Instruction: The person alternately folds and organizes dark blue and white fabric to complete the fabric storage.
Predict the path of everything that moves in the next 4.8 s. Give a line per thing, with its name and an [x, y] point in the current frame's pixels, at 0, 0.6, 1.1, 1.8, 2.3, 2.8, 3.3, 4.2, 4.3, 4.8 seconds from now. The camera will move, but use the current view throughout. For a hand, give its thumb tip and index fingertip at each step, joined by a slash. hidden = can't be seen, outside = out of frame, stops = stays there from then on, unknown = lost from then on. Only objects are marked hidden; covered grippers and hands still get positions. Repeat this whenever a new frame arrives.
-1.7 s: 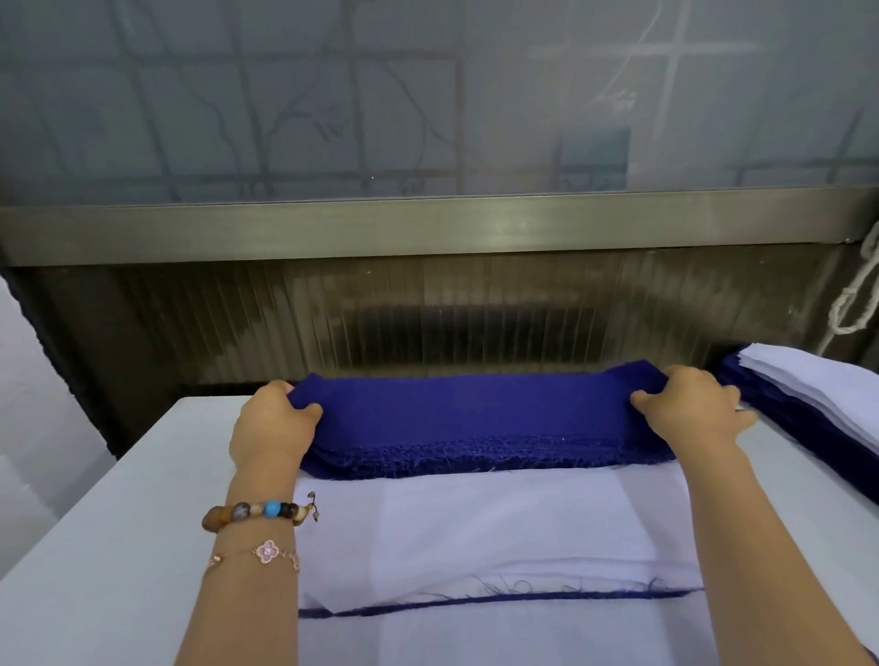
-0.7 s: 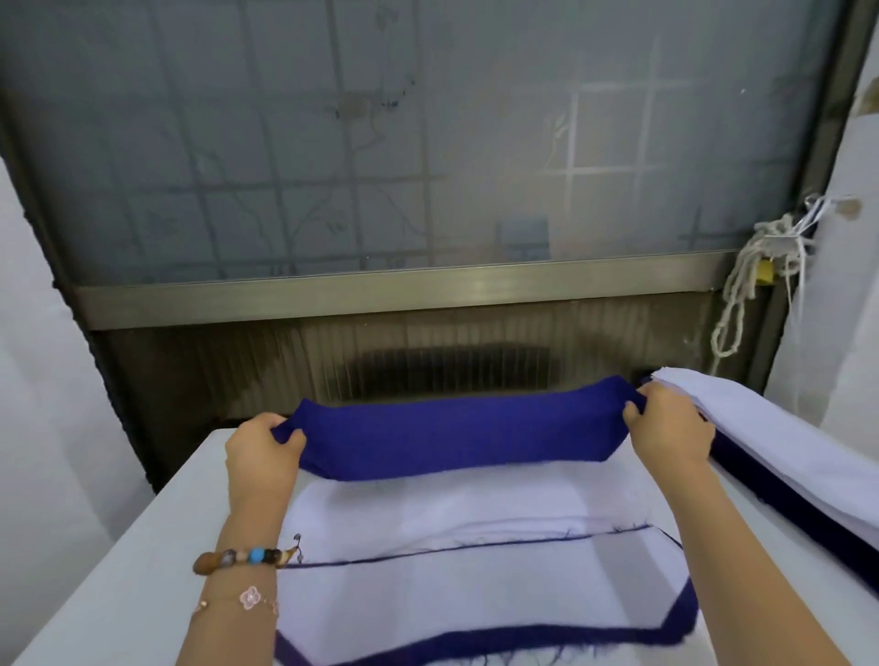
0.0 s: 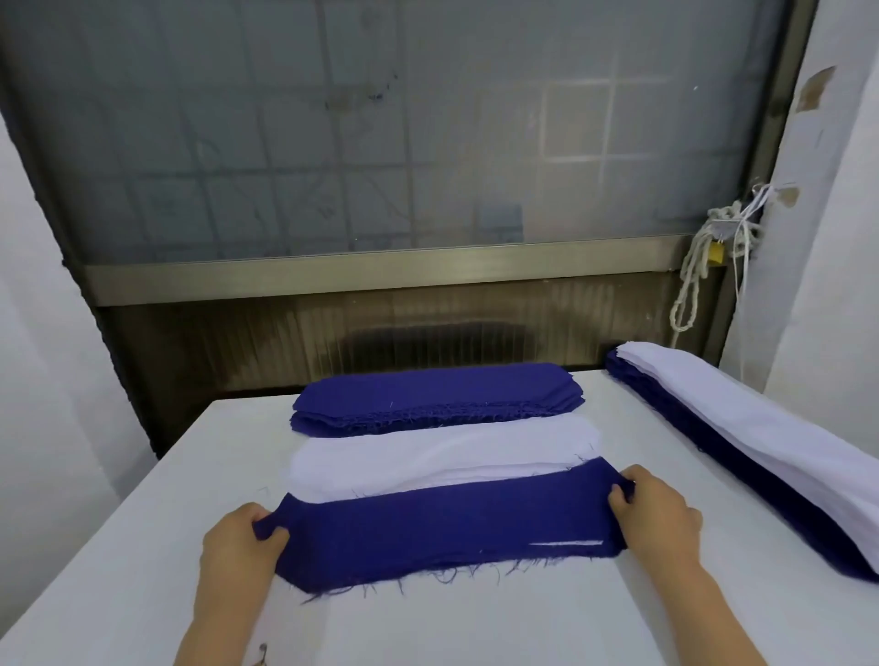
dark blue fabric piece: [446, 525] [446, 524] [449, 528] [451, 528] [449, 528] [456, 546] stops
left hand: [272, 534]/[272, 542] [276, 521]/[276, 518] [270, 531]/[274, 521] [246, 541]/[265, 528] [281, 512]/[277, 497] [411, 435]/[402, 427] [410, 437]/[414, 424] [393, 447]/[394, 436] [386, 442]/[376, 437] [358, 445]/[357, 442]
right hand: [625, 485]/[621, 488] [608, 471]/[618, 474] [622, 483]/[628, 488] [641, 494]/[632, 486] [623, 480]/[616, 468] [451, 439]/[443, 430] [435, 443]/[435, 435] [441, 440]/[438, 424] [446, 438]/[450, 424] [520, 429]/[524, 422]

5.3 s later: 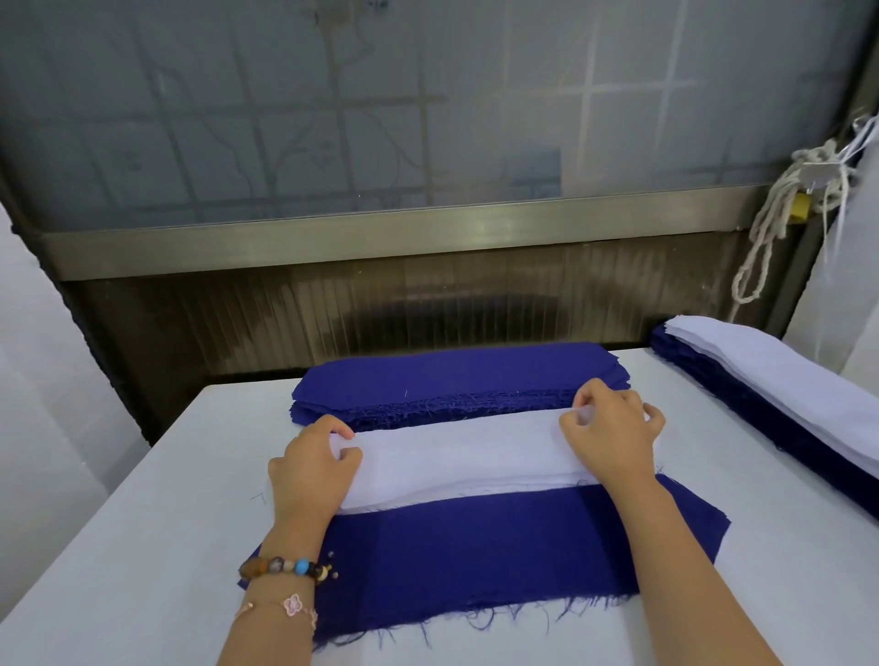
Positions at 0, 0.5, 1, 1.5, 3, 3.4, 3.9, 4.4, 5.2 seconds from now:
white fabric piece: [470, 455] [468, 455] [464, 446] [479, 483] [477, 545] [479, 544] [479, 543] [478, 543] [485, 546]
left hand: [345, 440]/[348, 431] [319, 444]/[306, 424] [293, 431]/[301, 422] [276, 466]/[288, 461] [279, 531]/[283, 530] [278, 530]/[278, 525] [270, 541]/[274, 523] [267, 539]/[272, 521] [342, 548]/[336, 554]
right hand: [577, 411]/[575, 406] [621, 420]/[643, 414] [650, 401]/[643, 400] [686, 443]/[678, 451] [688, 493]/[693, 499] [687, 503]/[696, 488] [694, 501]/[695, 489] [692, 496]/[692, 491] [606, 511]/[610, 519]

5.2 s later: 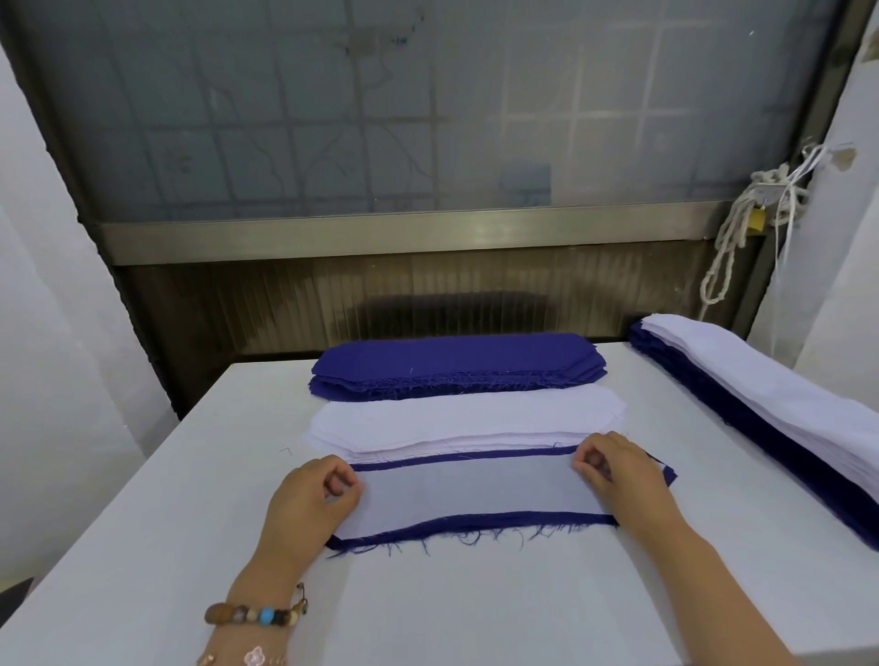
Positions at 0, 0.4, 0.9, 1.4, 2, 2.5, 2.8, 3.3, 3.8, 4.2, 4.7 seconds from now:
left hand: [357, 489]/[353, 491] [376, 421]/[379, 420] [440, 411]/[439, 412] [434, 404]/[428, 383] [437, 413]/[433, 411] [441, 417]/[450, 386] [438, 402]/[431, 400] [432, 403]/[424, 376] [416, 406]/[415, 398] [403, 401]/[404, 395] [388, 402]/[387, 399]
right hand: [577, 466]/[578, 470] [548, 418]/[544, 419] [468, 407]/[469, 404] [468, 408]/[471, 401] [468, 408]/[475, 379] [471, 410]/[470, 392] [470, 407]/[470, 386] [470, 408]/[475, 392] [483, 397]/[478, 393] [536, 397]/[538, 390] [603, 402]/[617, 394]

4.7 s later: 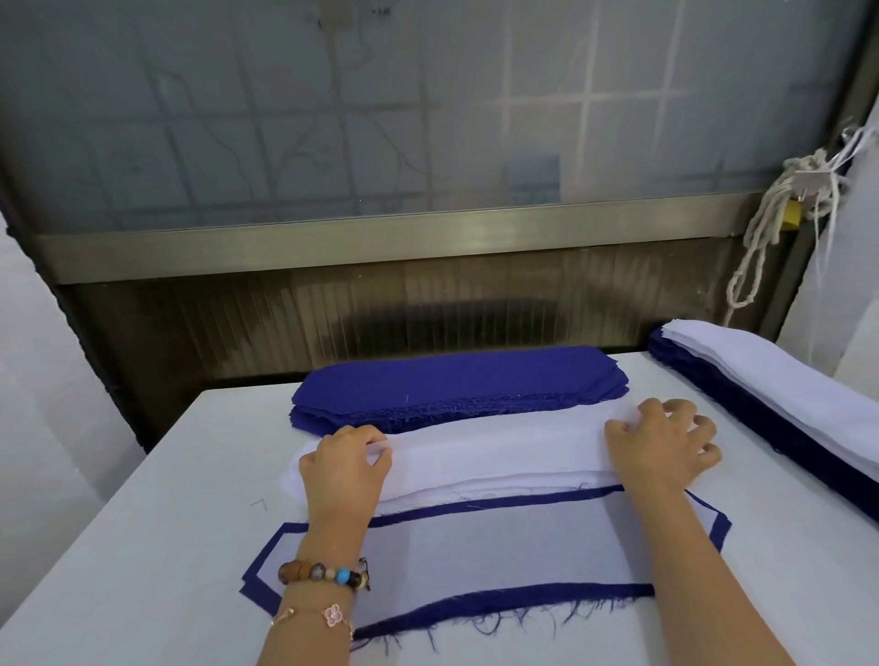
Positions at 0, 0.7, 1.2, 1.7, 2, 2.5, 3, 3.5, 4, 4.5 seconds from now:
white fabric piece: [474, 450] [476, 449] [478, 471] [484, 534] stops
left hand: [381, 438]/[380, 434] [323, 434]/[310, 436] [293, 463]/[266, 463] [302, 524]/[289, 547] [287, 537]/[278, 546] [284, 552]/[265, 530] [277, 552]/[266, 530] [345, 525]/[350, 529] [375, 552]/[370, 563] [399, 423]/[403, 411]
right hand: [631, 429]/[645, 418] [645, 406]/[642, 406] [679, 435]/[678, 437] [688, 495]/[686, 498] [689, 494]/[691, 500] [697, 507]/[704, 488] [713, 519]/[699, 491] [652, 500]/[638, 480] [615, 516]/[607, 516] [529, 413]/[512, 398]

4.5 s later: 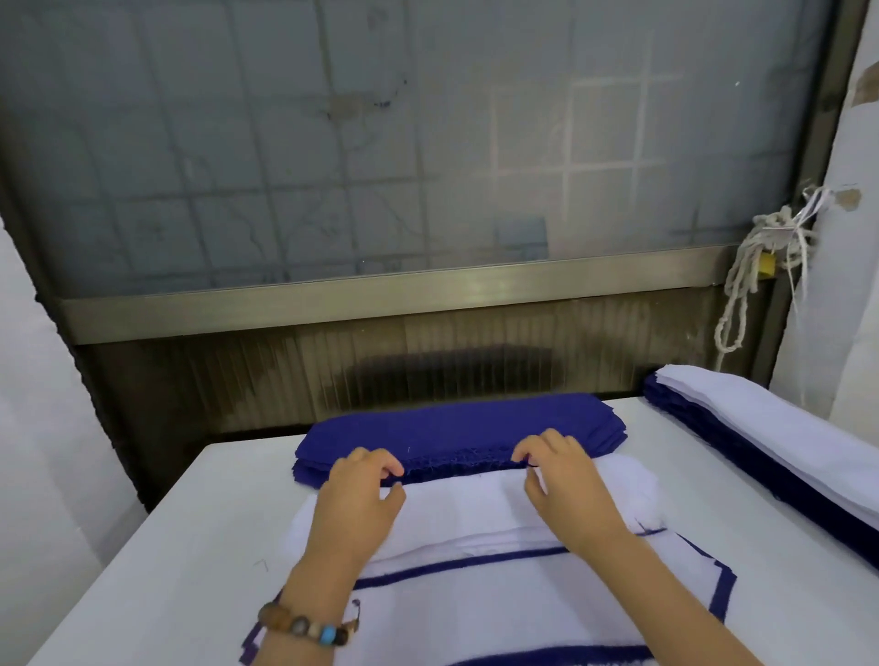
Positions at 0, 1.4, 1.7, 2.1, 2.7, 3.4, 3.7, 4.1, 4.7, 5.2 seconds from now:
dark blue fabric piece: [460, 428] [460, 428] [460, 428] [460, 428] [453, 431] [453, 427] [453, 431] [459, 430] [460, 419] [469, 516]
left hand: [400, 476]/[404, 464] [418, 428]/[412, 420] [418, 425]/[412, 426] [420, 418]/[417, 401] [437, 430]/[437, 425] [419, 429]/[419, 407] [353, 431]/[354, 423] [315, 436]/[313, 429] [289, 411]/[287, 416] [251, 529]/[245, 532]
right hand: [528, 463]/[511, 449] [463, 418]/[472, 412] [464, 417]/[473, 414] [463, 418]/[466, 412] [451, 433]/[446, 396] [468, 417]/[462, 407] [518, 413]/[513, 399] [585, 407]/[589, 406] [634, 384]/[634, 393] [699, 483]/[697, 491]

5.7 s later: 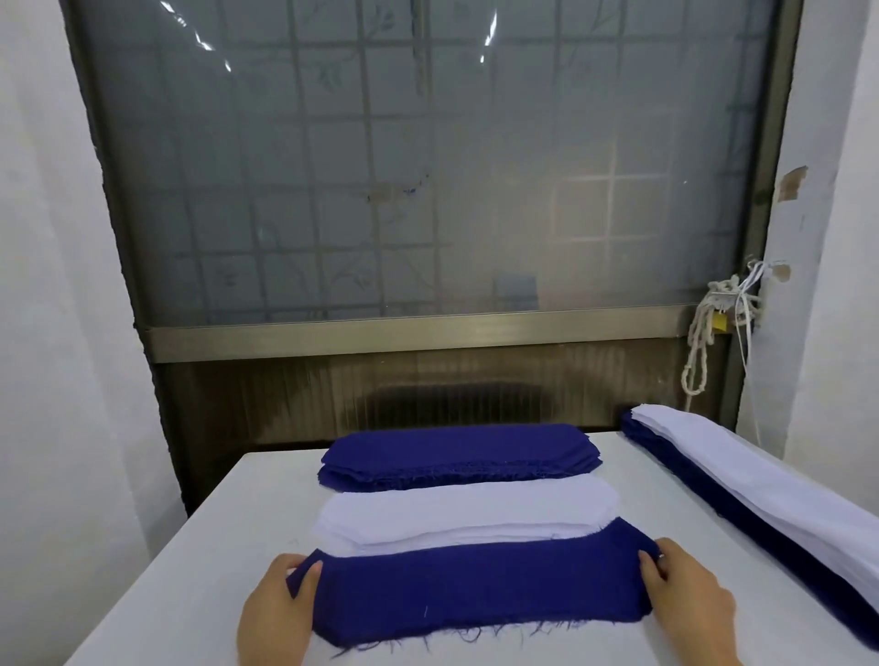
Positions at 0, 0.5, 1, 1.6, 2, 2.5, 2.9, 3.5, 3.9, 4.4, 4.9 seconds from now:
dark blue fabric piece: [474, 582] [473, 585] [475, 585] [612, 537] stops
left hand: [314, 563]/[308, 569] [308, 582]/[300, 572] [306, 579]/[292, 558] [362, 547]/[366, 557] [393, 467]/[397, 449] [432, 436]/[430, 438] [430, 436]/[426, 430] [438, 441]/[433, 441] [434, 444]/[439, 421] [435, 442]/[438, 433] [431, 432]/[427, 424]
right hand: [649, 550]/[653, 573] [638, 548]/[652, 571] [643, 557]/[661, 532] [556, 541]/[568, 537] [509, 461]/[508, 456] [459, 440]/[460, 436] [458, 438]/[462, 428] [459, 439]/[461, 436] [462, 446]/[462, 446] [458, 445]/[450, 430] [467, 436]/[472, 420]

